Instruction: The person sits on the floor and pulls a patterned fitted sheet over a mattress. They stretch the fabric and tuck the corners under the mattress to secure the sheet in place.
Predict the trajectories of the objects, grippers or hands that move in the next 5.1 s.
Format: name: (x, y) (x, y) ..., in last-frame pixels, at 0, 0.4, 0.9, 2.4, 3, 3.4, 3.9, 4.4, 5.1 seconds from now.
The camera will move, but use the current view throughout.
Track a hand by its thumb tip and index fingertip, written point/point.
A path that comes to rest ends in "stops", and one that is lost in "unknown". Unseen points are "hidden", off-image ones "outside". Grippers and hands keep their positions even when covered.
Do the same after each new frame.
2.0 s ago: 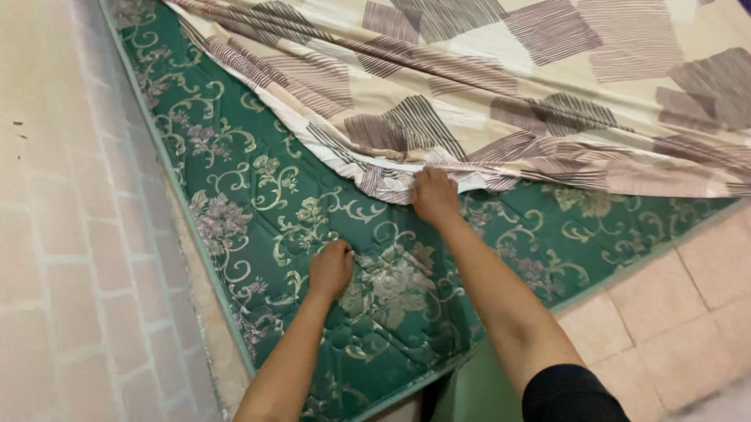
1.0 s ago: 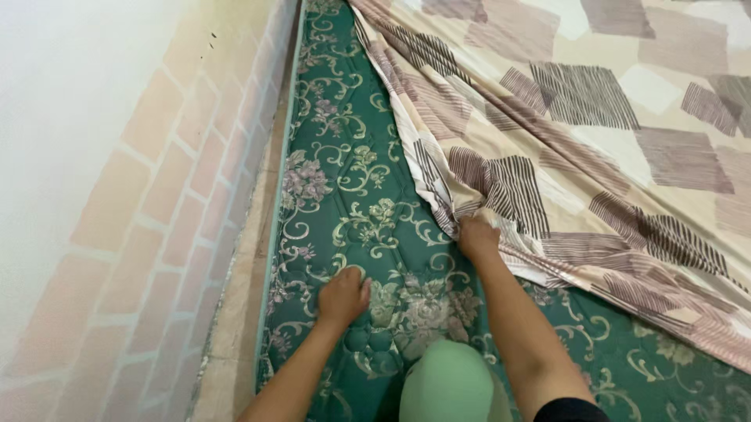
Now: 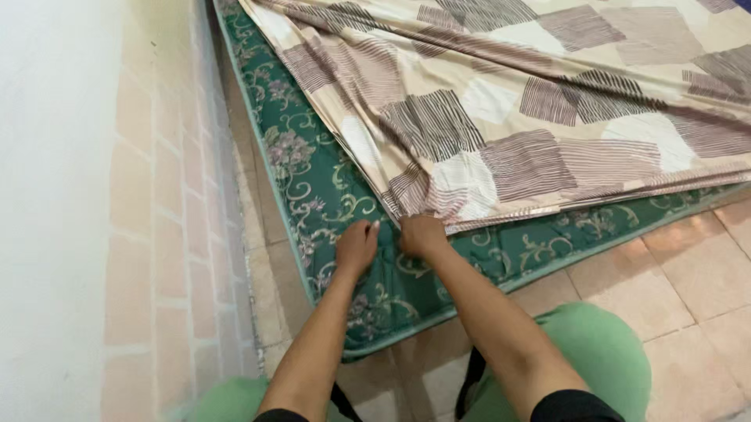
beige patterned fitted sheet: (505, 100) (529, 112) (544, 120) (546, 106) (562, 108) (565, 97) (563, 103) (544, 115) (519, 133)
green floral mattress: (346, 199) (346, 199) (380, 207) (429, 167) (455, 141) (455, 141) (455, 141) (455, 141) hidden
left hand: (378, 223)/(370, 231) (403, 217)/(405, 210) (365, 227)/(354, 233) (373, 212)/(383, 215) (431, 173)/(425, 192) (462, 186)/(465, 180) (453, 241)/(450, 215) (426, 249)/(429, 241) (413, 267)/(410, 267)
right hand: (404, 237)/(406, 228) (413, 273)/(424, 240) (410, 320)/(413, 250) (456, 235)/(459, 220) (479, 199)/(486, 192) (470, 219)/(478, 215) (460, 239)/(473, 224) (440, 259)/(450, 242) (430, 274)/(434, 275)

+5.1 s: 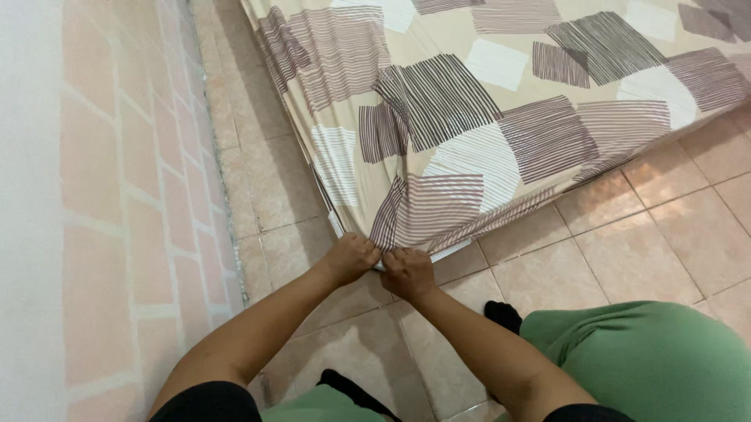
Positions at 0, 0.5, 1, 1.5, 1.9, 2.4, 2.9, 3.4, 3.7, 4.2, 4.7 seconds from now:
beige patterned fitted sheet: (475, 100) (453, 112) (428, 81) (425, 96) (427, 105) (427, 95) (441, 93) (436, 103) (429, 103) (432, 77) (438, 74)
left hand: (371, 258)/(367, 258) (368, 265)/(365, 256) (359, 268)/(354, 258) (332, 276)/(338, 273) (341, 266)/(355, 261) (323, 269)/(347, 252) (349, 251)/(344, 251) (320, 222)/(328, 227) (305, 195)/(307, 201) (375, 189)/(358, 171) (356, 174)/(353, 173)
right hand: (389, 266)/(393, 267) (379, 268)/(391, 267) (373, 268)/(379, 268) (363, 281)/(368, 284) (361, 269)/(353, 257) (359, 260)/(356, 248) (383, 252)/(384, 249) (405, 235)/(394, 229) (406, 228)/(402, 232) (420, 169)/(425, 178) (385, 168)/(389, 165)

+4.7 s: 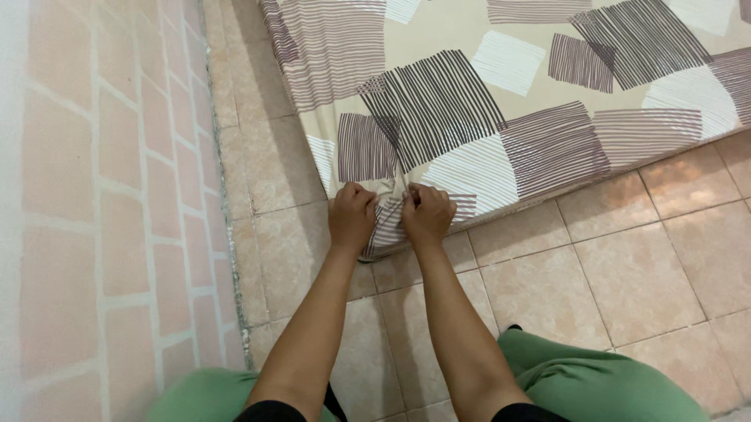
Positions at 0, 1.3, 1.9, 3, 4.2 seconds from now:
beige patterned fitted sheet: (475, 100) (492, 94) (495, 97) (495, 96) (492, 88)
left hand: (375, 200)/(372, 198) (376, 196)/(372, 194) (382, 199)/(372, 198) (379, 202)/(373, 204) (387, 240)/(368, 241)
right hand: (406, 194)/(411, 191) (391, 205)/(396, 196) (393, 202)/(398, 197) (415, 196)/(415, 195) (400, 217)/(417, 226)

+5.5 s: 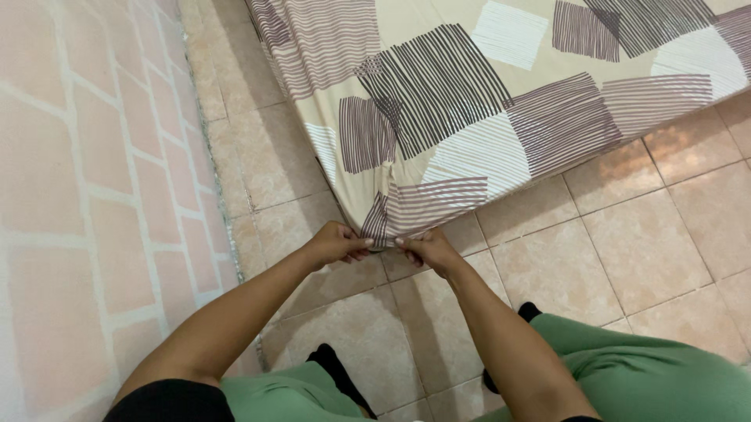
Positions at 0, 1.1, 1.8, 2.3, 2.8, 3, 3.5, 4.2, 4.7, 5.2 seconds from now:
beige patterned fitted sheet: (469, 94) (458, 102) (461, 105) (473, 96) (469, 95) (469, 96) (455, 100) (436, 111) (433, 123) (445, 100)
left hand: (372, 241)/(364, 248) (339, 218)/(353, 230) (329, 219)/(340, 216) (333, 203)/(346, 206) (328, 200)/(339, 204) (320, 193)/(351, 207) (324, 225)/(340, 235) (328, 226)/(342, 232) (331, 221)/(343, 227) (333, 216)/(332, 222)
right hand: (397, 240)/(403, 248) (410, 241)/(400, 240) (423, 228)/(416, 219) (446, 219)/(429, 210) (443, 216)/(422, 204) (447, 224)/(425, 211) (443, 245)/(425, 238) (403, 220)/(383, 215) (409, 212)/(394, 208) (420, 235)/(411, 232)

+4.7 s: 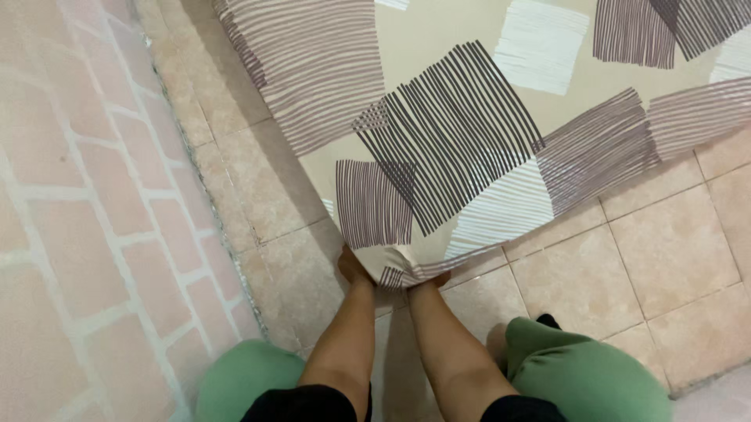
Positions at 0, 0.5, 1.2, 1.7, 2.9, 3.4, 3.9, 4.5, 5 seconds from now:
beige patterned fitted sheet: (458, 123) (474, 100) (481, 95) (478, 101) (471, 123) (476, 118) (470, 120) (469, 133) (468, 132)
left hand: (348, 239)/(361, 241) (352, 237)/(349, 240) (349, 242)/(357, 239) (339, 241)/(357, 242) (345, 261)/(360, 258) (346, 260)/(355, 259) (343, 257)/(358, 250) (347, 265)/(361, 263) (341, 268)/(363, 264)
right hand: (434, 228)/(416, 222) (449, 256)/(437, 250) (442, 266)/(432, 252) (452, 264)/(441, 250) (442, 244)/(425, 234) (458, 273)/(441, 262) (446, 269)/(431, 251) (445, 264)/(429, 250) (438, 246)/(421, 235)

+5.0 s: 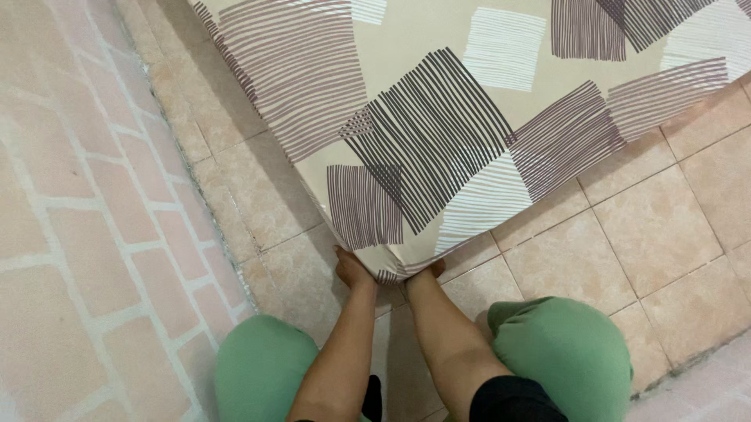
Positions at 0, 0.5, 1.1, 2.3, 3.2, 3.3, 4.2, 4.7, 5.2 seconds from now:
beige patterned fitted sheet: (440, 111) (443, 113) (438, 105) (478, 105) (477, 96) (472, 90) (473, 97) stops
left hand: (335, 247)/(356, 245) (337, 237)/(357, 237) (332, 230)/(351, 227) (371, 251)/(375, 258) (371, 252)/(366, 252) (369, 249)/(368, 252) (375, 250)/(377, 251) (378, 251)/(367, 245) (366, 246)/(361, 242)
right hand: (423, 219)/(407, 211) (430, 228)/(415, 222) (435, 233)/(421, 231) (420, 260)/(419, 268) (414, 246)/(413, 252) (414, 243)/(408, 244) (412, 247)/(407, 244) (419, 250)/(426, 258) (427, 241)/(426, 241)

